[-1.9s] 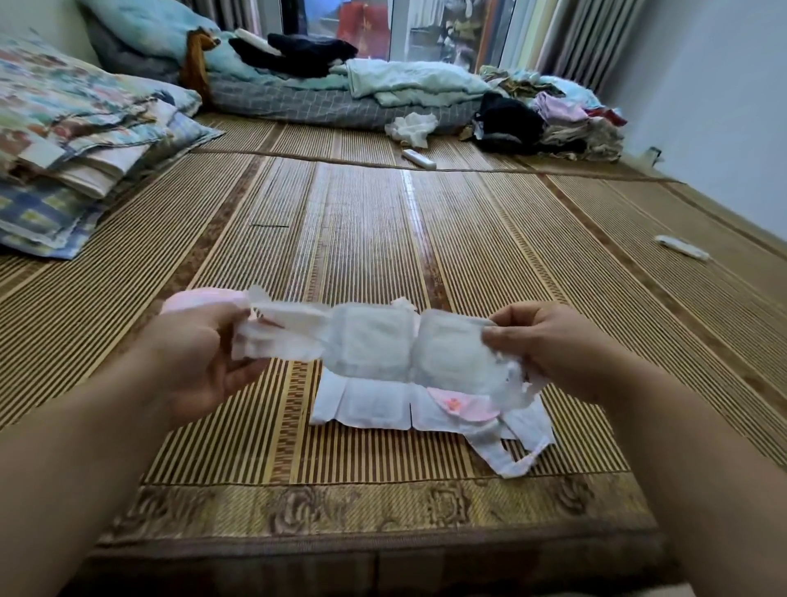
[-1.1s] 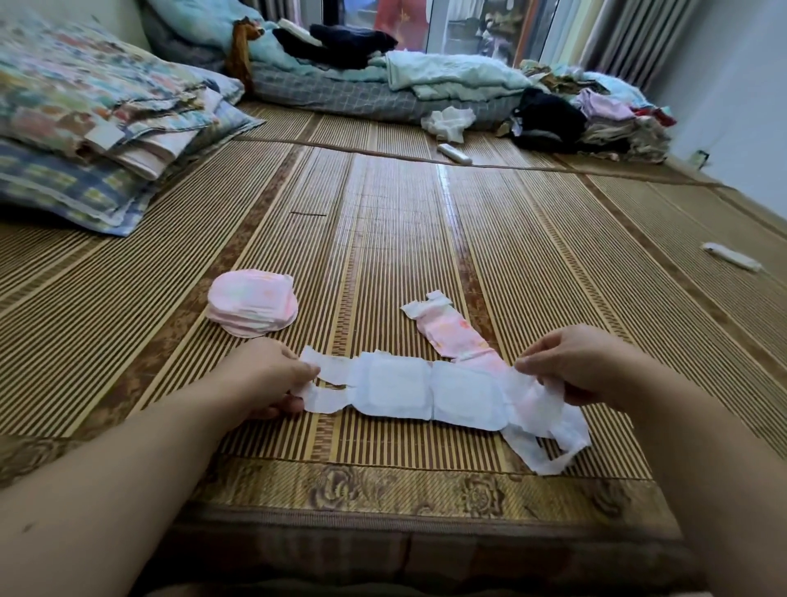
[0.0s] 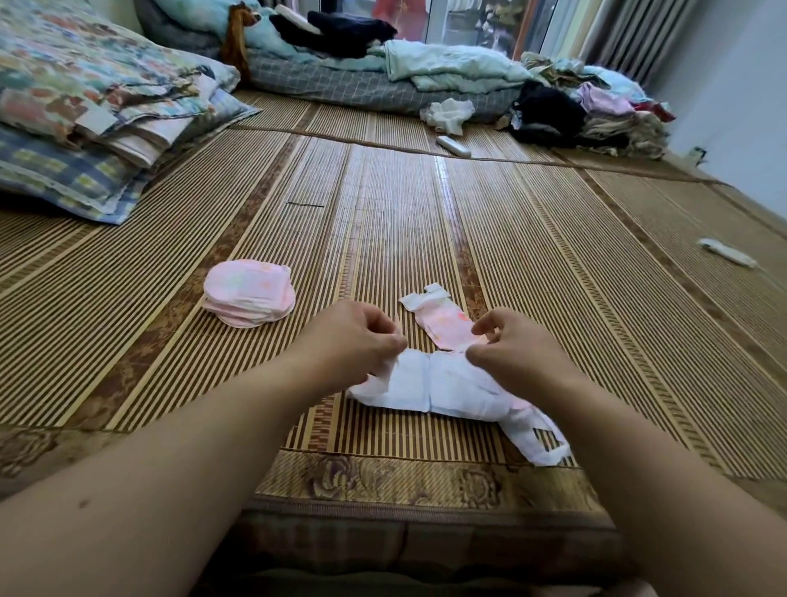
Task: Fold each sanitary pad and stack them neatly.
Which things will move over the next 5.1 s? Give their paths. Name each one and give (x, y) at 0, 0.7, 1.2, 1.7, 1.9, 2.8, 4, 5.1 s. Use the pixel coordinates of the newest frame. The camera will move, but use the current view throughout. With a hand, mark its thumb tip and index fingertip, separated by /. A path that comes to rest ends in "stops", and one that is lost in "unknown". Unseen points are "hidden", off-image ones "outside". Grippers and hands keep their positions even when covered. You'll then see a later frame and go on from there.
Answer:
blue patterned pad with white back: (430, 383) (430, 382) (436, 355) (424, 341) (416, 337) (243, 277) (262, 282) (262, 282)
pink floral pad with white back: (450, 326) (450, 326) (450, 326) (450, 326) (450, 326) (450, 326) (469, 342) (535, 340)
left hand: (405, 335)/(402, 344) (389, 387)/(345, 381) (381, 333)/(372, 336) (424, 326)/(418, 331) (425, 344)/(405, 319) (217, 281)/(205, 264) (424, 430)/(419, 365) (363, 378)/(367, 344)
right hand: (468, 352)/(468, 331) (473, 396)/(504, 404) (491, 350)/(499, 366) (420, 320)/(415, 328) (429, 335)/(398, 326) (493, 302)/(483, 298) (462, 403)/(461, 383) (577, 335)/(571, 324)

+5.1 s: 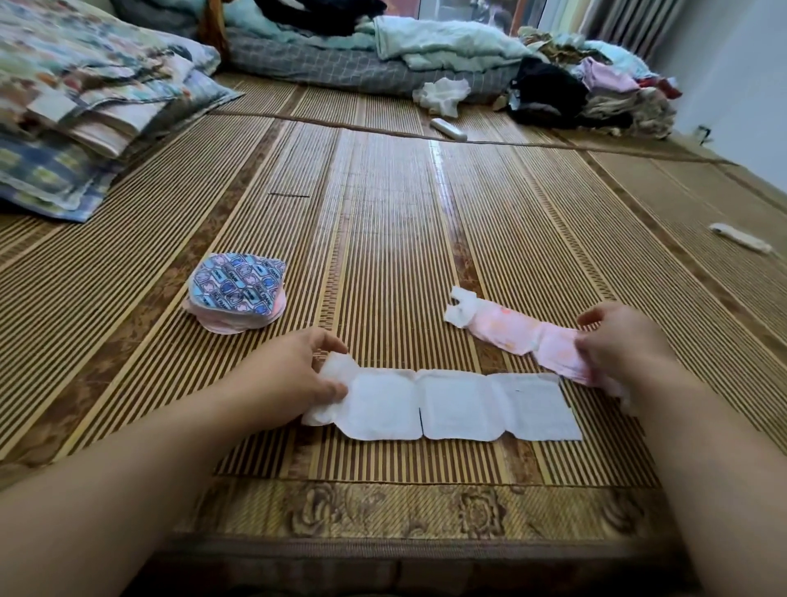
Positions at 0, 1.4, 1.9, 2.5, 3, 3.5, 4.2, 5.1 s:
pink floral pad with white back: (424, 404) (416, 398) (410, 398) (408, 399) (401, 398) (392, 396) (392, 398) (408, 391)
left hand: (350, 389)/(353, 351) (312, 365)/(304, 379) (271, 375)/(277, 345) (360, 381)/(371, 358) (357, 370)/(363, 354) (353, 378)/(331, 347) (353, 378)/(330, 344) (335, 381)/(332, 362)
right hand: (584, 333)/(576, 320) (506, 397)/(540, 421) (521, 394)/(534, 379) (450, 366)/(453, 357) (432, 389)/(435, 361) (415, 407)/(446, 410) (421, 388)/(417, 400) (485, 379)/(490, 370)

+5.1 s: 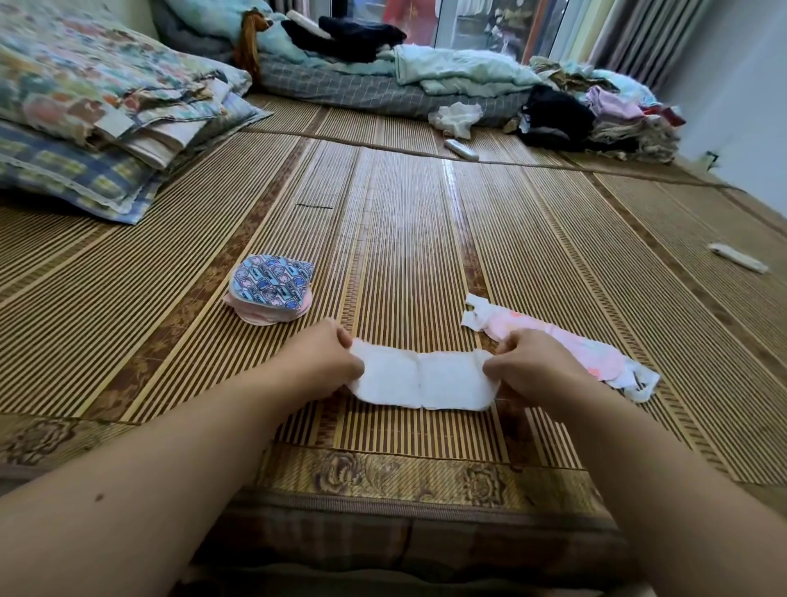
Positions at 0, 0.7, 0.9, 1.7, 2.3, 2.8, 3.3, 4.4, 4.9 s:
pink floral pad with white back: (422, 378) (402, 375) (409, 380) (260, 268) (279, 279) (294, 273) (278, 276) stops
pink floral pad with white back: (557, 341) (557, 341) (557, 341) (557, 341) (557, 341) (557, 341) (551, 340) (452, 341) (472, 318)
left hand: (356, 368)/(354, 352) (379, 360)/(392, 364) (400, 367)/(401, 371) (225, 259)/(230, 258) (246, 254)/(247, 258) (296, 270)/(272, 238) (425, 363)/(427, 338) (346, 349)/(375, 341) (427, 370)/(420, 331)
right hand: (490, 372)/(495, 364) (399, 351)/(388, 349) (393, 360)/(385, 351) (456, 315)/(447, 313) (455, 318)/(447, 315) (500, 330)/(508, 316) (507, 338)/(513, 350) (517, 332)/(501, 332) (529, 289)/(497, 274)

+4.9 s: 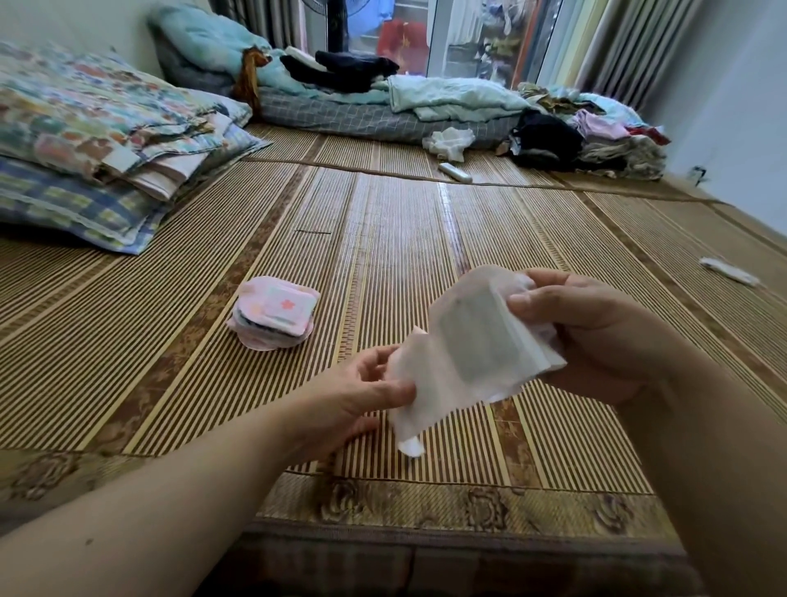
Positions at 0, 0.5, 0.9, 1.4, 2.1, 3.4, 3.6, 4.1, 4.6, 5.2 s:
pink floral pad with white back: (461, 351) (480, 359) (419, 403) (404, 405) (399, 406) (407, 405) (402, 394) (401, 369) (413, 350) (361, 294)
left hand: (424, 396)/(417, 355) (351, 394)/(359, 390) (300, 375)/(296, 386) (302, 362)/(303, 378) (355, 355)/(348, 367) (340, 401)/(327, 411) (339, 379)/(335, 387) (407, 338)/(405, 354) (427, 340)/(430, 349) (344, 298)/(363, 300)
right hand: (517, 319)/(487, 303) (536, 319)/(503, 320) (489, 397)/(492, 395) (499, 374)/(501, 379) (422, 396)/(410, 382) (459, 422)/(476, 420) (465, 392)/(477, 386) (407, 350)/(406, 342) (411, 325)/(399, 337) (403, 287)/(397, 283)

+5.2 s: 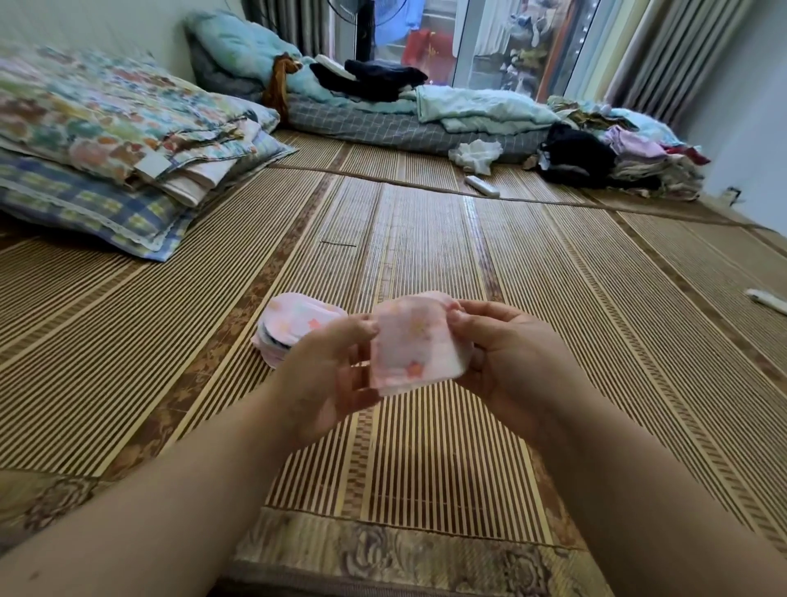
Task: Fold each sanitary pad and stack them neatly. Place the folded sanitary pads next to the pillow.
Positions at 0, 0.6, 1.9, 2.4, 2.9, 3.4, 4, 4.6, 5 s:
pink floral pad with white back: (418, 342) (305, 316) hidden hidden hidden hidden hidden hidden hidden
stack of folded pink pads: (293, 330) (293, 330) (404, 367) (420, 387) (492, 449) (418, 362) outside hidden hidden
left hand: (381, 327)/(399, 328) (283, 294)/(273, 299) (407, 405)/(396, 348) (412, 424)/(404, 350) (502, 511)/(480, 406) (405, 346)/(391, 335) outside unknown
right hand: (445, 318)/(439, 314) (326, 307)/(335, 300) (395, 410)/(402, 348) (421, 430)/(416, 368) (504, 473)/(496, 387) (431, 336)/(438, 305) outside unknown

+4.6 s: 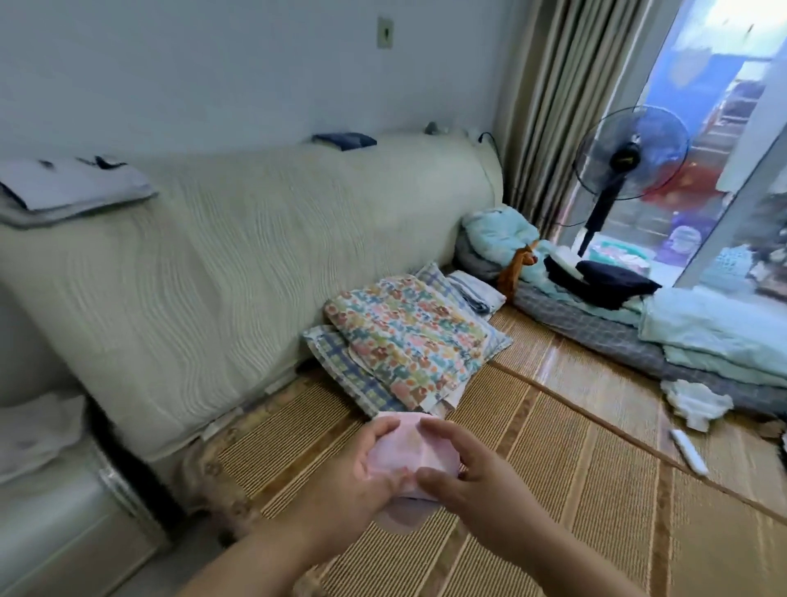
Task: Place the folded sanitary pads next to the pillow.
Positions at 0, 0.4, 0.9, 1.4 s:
stack of folded pink pads: (412, 462) (282, 372) (305, 384) (313, 430)
left hand: (410, 469)/(409, 419) (277, 370)/(286, 338) (304, 386)/(308, 364) (310, 432)/(315, 413)
right hand: (414, 474)/(415, 422) (279, 376)/(294, 343) (302, 384)/(315, 363) (311, 431)/(320, 415)

